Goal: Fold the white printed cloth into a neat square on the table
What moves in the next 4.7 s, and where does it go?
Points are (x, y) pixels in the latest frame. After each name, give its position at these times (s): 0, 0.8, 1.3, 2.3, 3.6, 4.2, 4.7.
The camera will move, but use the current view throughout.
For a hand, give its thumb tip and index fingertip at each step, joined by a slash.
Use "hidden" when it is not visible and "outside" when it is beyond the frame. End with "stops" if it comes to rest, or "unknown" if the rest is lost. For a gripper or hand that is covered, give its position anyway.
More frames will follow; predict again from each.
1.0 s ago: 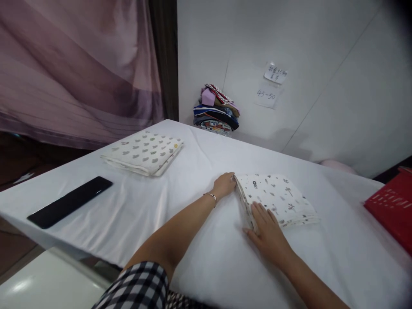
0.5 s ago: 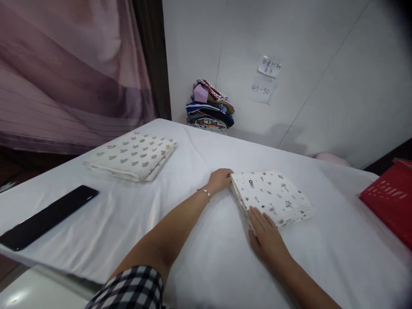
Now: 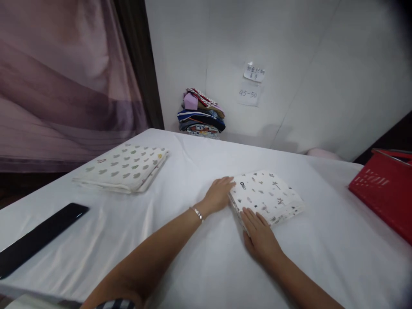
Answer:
white cloth with small mixed prints: (265, 197) (262, 193) (257, 196) (257, 203) (264, 210) (265, 211) (266, 205)
left hand: (223, 195)/(234, 183) (243, 216)/(246, 206) (246, 214)/(244, 206) (228, 184)/(219, 172) (237, 197)/(225, 188) (240, 193)/(231, 192) (239, 185)/(237, 186)
right hand: (248, 231)/(238, 213) (246, 230)/(243, 207) (274, 200)/(272, 193) unknown

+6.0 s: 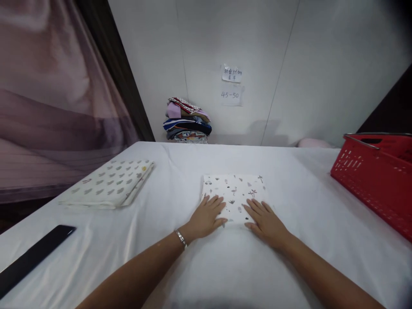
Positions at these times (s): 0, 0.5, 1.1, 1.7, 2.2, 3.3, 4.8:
white cloth with small mixed prints: (235, 198) (237, 200) (226, 210) (214, 206) (213, 205) (206, 188) (207, 189)
left hand: (226, 220)/(228, 205) (211, 203)/(203, 192) (201, 182)/(192, 173) (207, 169)/(201, 162) unknown
right hand: (247, 224)/(241, 206) (262, 197)/(265, 185) (265, 213)/(263, 204) (246, 235)/(245, 240) (245, 177)/(243, 175) (246, 188)/(247, 194) (245, 189)/(246, 192)

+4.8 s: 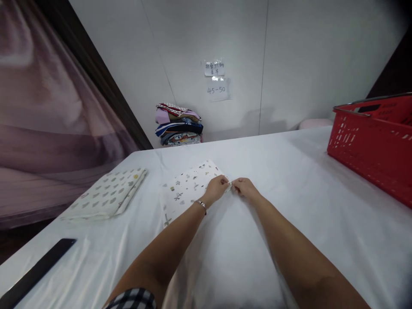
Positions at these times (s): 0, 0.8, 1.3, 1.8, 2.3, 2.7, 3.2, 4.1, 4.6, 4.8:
left hand: (229, 184)/(228, 184) (229, 184)/(228, 184) (226, 182)/(226, 180) (227, 183)/(229, 182) (227, 190)/(230, 183) (222, 185)/(225, 179) (224, 186)/(227, 180) (227, 189)/(229, 183) (219, 200)/(219, 192) (173, 203)/(166, 197)

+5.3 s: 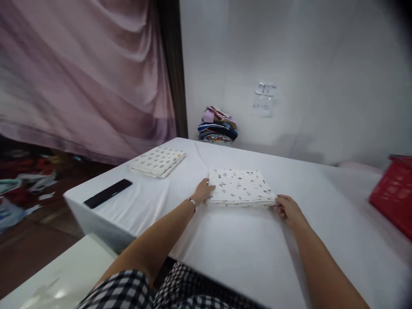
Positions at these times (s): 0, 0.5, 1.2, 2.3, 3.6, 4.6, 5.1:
white cloth with small mixed prints: (239, 186) (247, 205) (250, 198) (246, 187) stops
left hand: (214, 187)/(210, 181) (223, 182)/(217, 179) (231, 170)/(227, 168) (231, 200)/(233, 200) (230, 197)/(230, 200) (230, 201)/(233, 201) (229, 198)/(234, 197)
right hand: (274, 198)/(277, 195) (288, 224)/(300, 213) (276, 187)/(286, 181) (257, 207)/(252, 207) stops

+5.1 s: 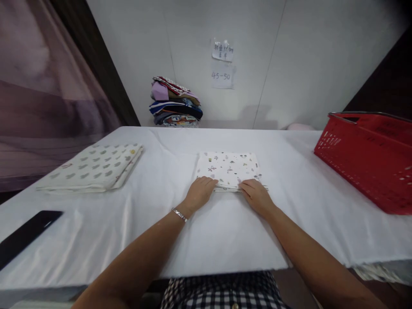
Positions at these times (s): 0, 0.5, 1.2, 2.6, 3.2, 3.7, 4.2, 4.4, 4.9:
left hand: (213, 186)/(218, 183) (210, 188)/(215, 190) (215, 189)/(218, 190) (214, 188)/(219, 188) (204, 188)/(210, 187) (189, 190)/(195, 187) (197, 185)/(196, 184) (197, 184)/(195, 183) (206, 171)/(200, 174)
right hand: (243, 190)/(238, 186) (247, 190)/(239, 189) (243, 192)/(238, 190) (258, 187)/(254, 185) (262, 188)/(257, 186) (262, 192)/(257, 190) (266, 187)/(263, 183) (263, 184)/(264, 179) (251, 166)/(257, 160)

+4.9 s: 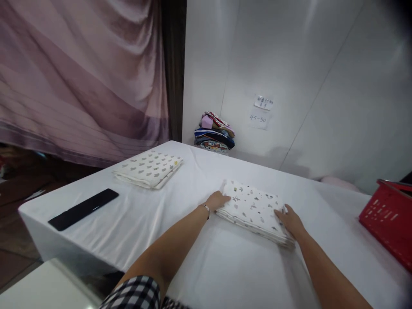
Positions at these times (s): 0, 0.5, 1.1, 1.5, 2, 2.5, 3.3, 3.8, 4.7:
white cloth with small mixed prints: (254, 210) (250, 222) (248, 220) (250, 221) (249, 221) (250, 217) (250, 216) (245, 216) (239, 209)
left hand: (231, 198)/(225, 198) (222, 206)/(213, 196) (242, 206)/(238, 192) (244, 208)/(240, 194) (245, 207)/(241, 193) (240, 224)/(241, 211) (224, 209)/(221, 200) (220, 201)/(213, 195) (230, 197)/(226, 187)
right hand: (277, 208)/(285, 203) (276, 221)/(284, 206) (253, 214)/(251, 199) (247, 214)/(245, 200) (244, 213)/(244, 200) (247, 240)/(245, 219) (280, 226)/(285, 217) (275, 224)/(282, 212) (252, 204)/(259, 196)

